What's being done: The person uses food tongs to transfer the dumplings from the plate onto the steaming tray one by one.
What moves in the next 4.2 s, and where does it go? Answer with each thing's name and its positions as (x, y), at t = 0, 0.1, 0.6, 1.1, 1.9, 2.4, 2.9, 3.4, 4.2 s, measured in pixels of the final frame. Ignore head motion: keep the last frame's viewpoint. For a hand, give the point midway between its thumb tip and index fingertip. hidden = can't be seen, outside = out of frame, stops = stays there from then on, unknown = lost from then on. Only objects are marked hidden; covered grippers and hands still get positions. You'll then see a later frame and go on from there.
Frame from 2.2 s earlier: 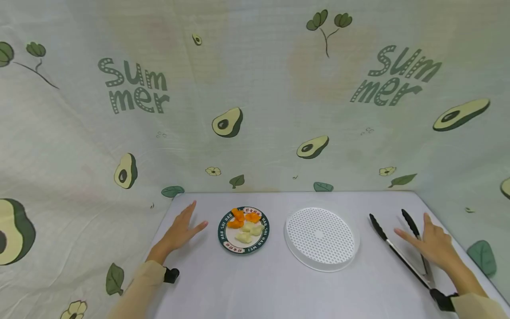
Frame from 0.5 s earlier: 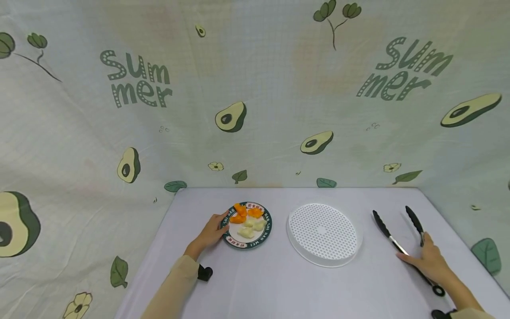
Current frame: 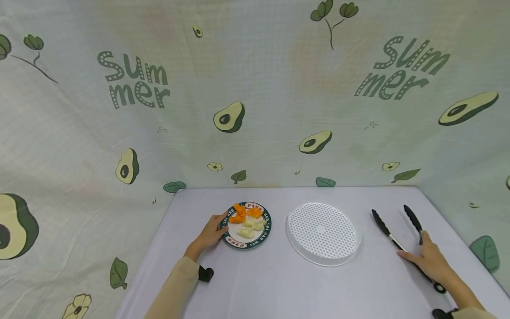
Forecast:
black-tipped metal food tongs: (413, 245) (412, 245) (415, 241) (408, 237) (355, 239) (317, 243) (283, 253) (271, 254) (270, 249)
right hand: (421, 242) (421, 242) (425, 237) (418, 232) (362, 237) (322, 242) (287, 254) (271, 255) (269, 251)

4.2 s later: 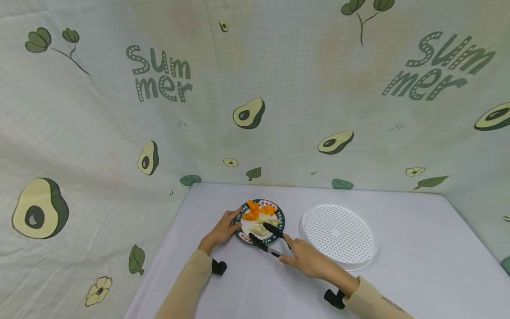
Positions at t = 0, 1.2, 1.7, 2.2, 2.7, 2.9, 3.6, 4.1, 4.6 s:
black-tipped metal food tongs: (284, 248) (287, 244) (287, 245) (290, 244) (307, 235) (316, 233) (345, 231) (354, 230) (354, 230)
pale green dumpling: (258, 229) (264, 229) (263, 228) (263, 224) (280, 212) (289, 210) (318, 205) (328, 207) (329, 210)
right hand: (283, 250) (286, 247) (286, 248) (290, 247) (311, 238) (319, 236) (348, 233) (357, 233) (357, 233)

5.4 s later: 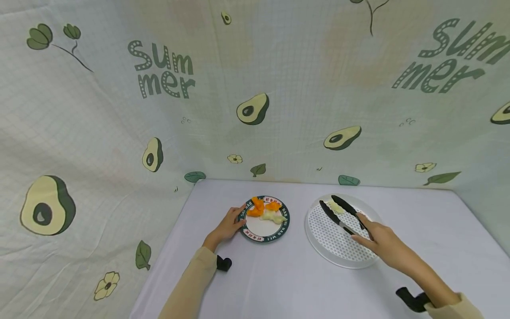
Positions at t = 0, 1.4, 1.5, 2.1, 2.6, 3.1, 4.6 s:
black-tipped metal food tongs: (355, 226) (304, 240) (302, 240) (299, 240) (299, 239) (301, 238) (350, 232)
pale green dumpling: (278, 219) (278, 219) (278, 219) (278, 219) (278, 219) (279, 217) (329, 208)
right hand: (359, 228) (308, 242) (306, 243) (301, 242) (301, 243) (302, 242) (353, 234)

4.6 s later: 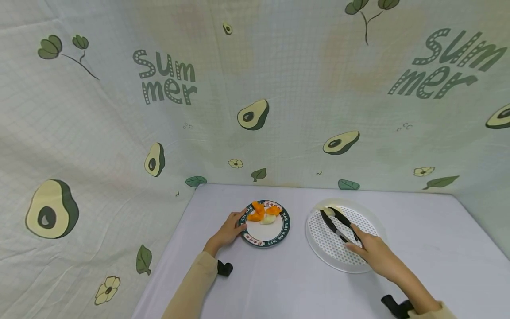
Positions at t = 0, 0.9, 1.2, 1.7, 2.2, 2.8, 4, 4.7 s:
black-tipped metal food tongs: (350, 235) (348, 237) (350, 234) (340, 229) (318, 234) (296, 241) (287, 241) (289, 242)
right hand: (353, 237) (352, 238) (354, 236) (345, 230) (320, 235) (297, 242) (290, 244) (292, 244)

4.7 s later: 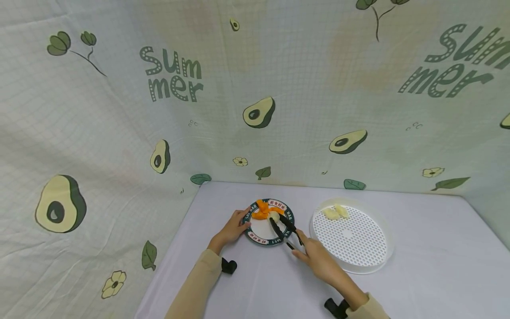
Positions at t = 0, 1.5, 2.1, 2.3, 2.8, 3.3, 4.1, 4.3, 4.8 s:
black-tipped metal food tongs: (294, 241) (343, 235) (351, 242) (352, 244) (356, 248) (359, 249) (342, 234) (332, 232) (309, 228)
pale green dumpling: (275, 216) (317, 204) (326, 212) (326, 214) (328, 222) stops
right hand: (297, 244) (346, 237) (355, 245) (355, 247) (359, 251) (362, 253) (345, 236) (335, 233) (312, 228)

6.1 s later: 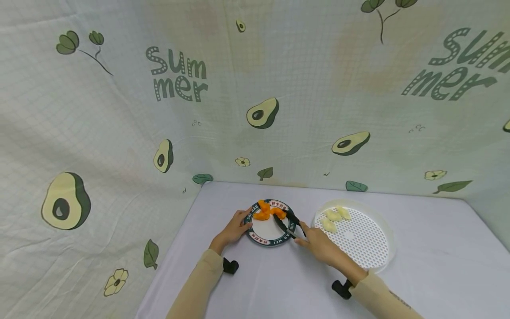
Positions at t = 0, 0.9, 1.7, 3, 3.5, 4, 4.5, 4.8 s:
black-tipped metal food tongs: (299, 231) (312, 237) (355, 240) (381, 249) (382, 246) (376, 241) (351, 233) (335, 232)
orange dumpling: (279, 214) (287, 211) (329, 209) (357, 224) stops
right hand: (300, 234) (314, 236) (358, 242) (386, 253) (388, 250) (381, 243) (355, 234) (338, 232)

